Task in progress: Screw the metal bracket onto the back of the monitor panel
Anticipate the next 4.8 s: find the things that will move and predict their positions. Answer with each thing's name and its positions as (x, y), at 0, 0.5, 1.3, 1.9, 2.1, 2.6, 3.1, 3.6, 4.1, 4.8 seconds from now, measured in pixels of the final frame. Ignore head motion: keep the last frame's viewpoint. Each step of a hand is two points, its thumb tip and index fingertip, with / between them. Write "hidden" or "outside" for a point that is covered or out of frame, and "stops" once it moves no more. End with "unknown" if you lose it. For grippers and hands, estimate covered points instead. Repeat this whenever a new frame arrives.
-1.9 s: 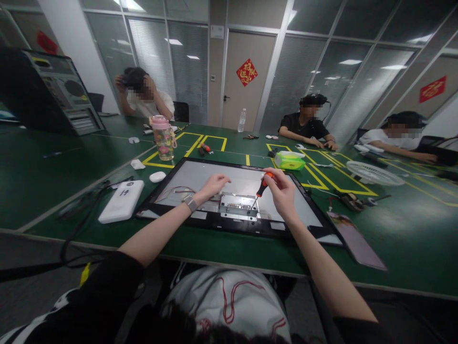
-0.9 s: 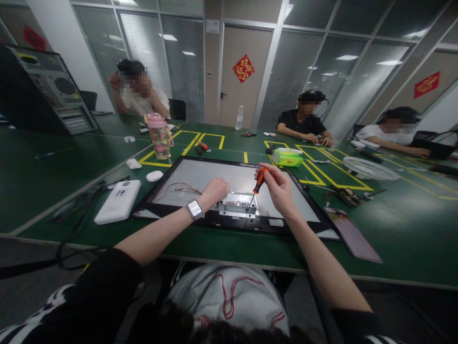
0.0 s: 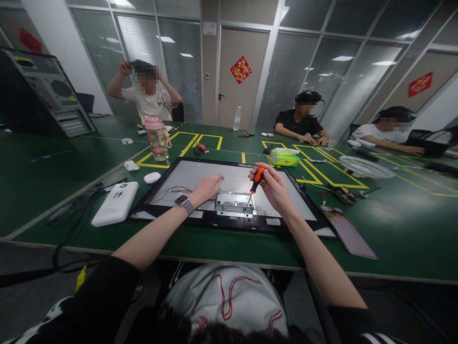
left hand: (219, 181)/(222, 180) (226, 185)/(225, 189) stops

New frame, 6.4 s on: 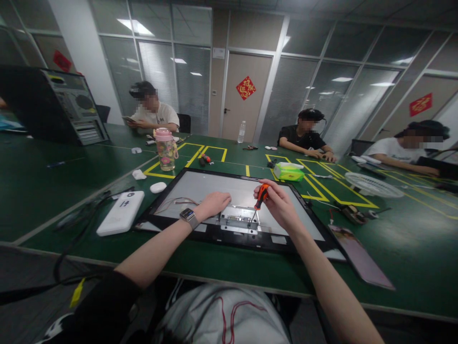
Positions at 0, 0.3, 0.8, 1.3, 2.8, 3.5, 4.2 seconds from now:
orange and black screwdriver: (258, 203) (259, 204) (258, 203) (259, 203) (247, 202) (243, 202) (242, 201)
right hand: (268, 189)/(260, 183) (267, 192)/(261, 186) (263, 193)/(259, 186) (269, 189)/(260, 182) (254, 195)/(256, 185) (250, 197)/(248, 183) (253, 195)/(247, 182)

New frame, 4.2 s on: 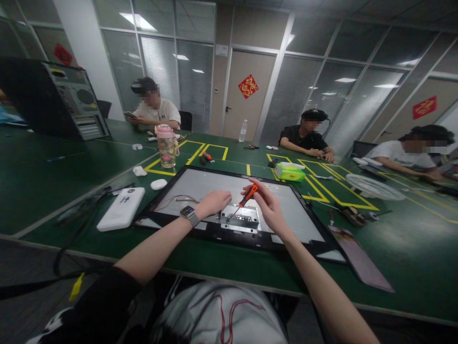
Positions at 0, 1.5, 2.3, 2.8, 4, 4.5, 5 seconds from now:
right hand: (255, 194)/(249, 181) (260, 194)/(257, 189) (260, 197)/(259, 193) (262, 192)/(253, 183) (260, 197)/(255, 192) (264, 190)/(253, 183) (264, 191)/(259, 197)

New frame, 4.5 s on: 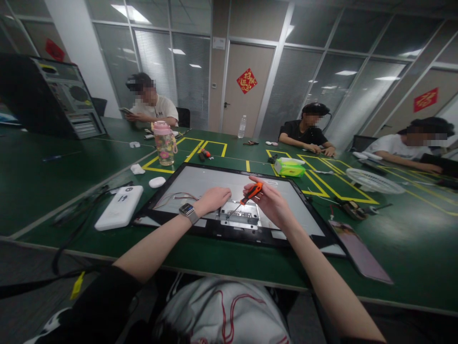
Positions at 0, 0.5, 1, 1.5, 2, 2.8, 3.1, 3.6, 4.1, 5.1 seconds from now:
right hand: (263, 186)/(252, 179) (263, 187)/(258, 193) (260, 186)/(262, 200) (262, 182)/(266, 203) (259, 185)/(266, 203) (260, 187)/(252, 180) (262, 186)/(253, 177) (259, 189)/(252, 173) (255, 191)/(252, 177) (245, 200)/(249, 180)

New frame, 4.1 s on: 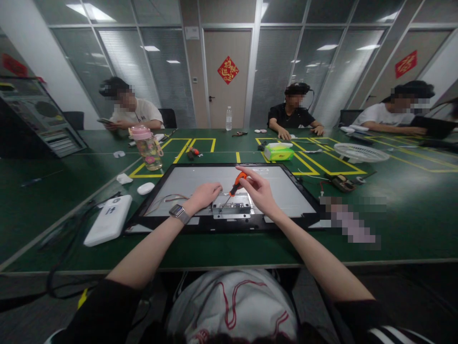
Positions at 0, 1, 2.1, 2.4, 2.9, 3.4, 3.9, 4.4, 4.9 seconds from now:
right hand: (240, 181)/(236, 168) (232, 192)/(233, 171) (233, 191)/(236, 170) (234, 191)/(235, 169) (233, 193)/(235, 167) (232, 194)/(235, 165) (236, 190)/(236, 165) (239, 185)/(236, 176) (246, 176)/(238, 165)

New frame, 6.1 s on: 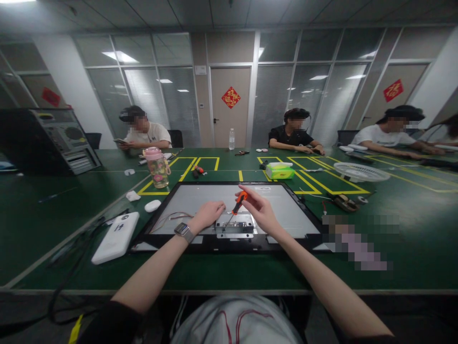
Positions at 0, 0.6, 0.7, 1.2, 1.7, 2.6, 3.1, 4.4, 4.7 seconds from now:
right hand: (243, 202)/(238, 187) (242, 204)/(239, 195) (244, 201)/(239, 194) (246, 199)/(241, 192) (246, 200)/(241, 190) (248, 197)/(242, 188) (246, 199)/(245, 194) (250, 194)/(243, 188) (250, 195)/(244, 190)

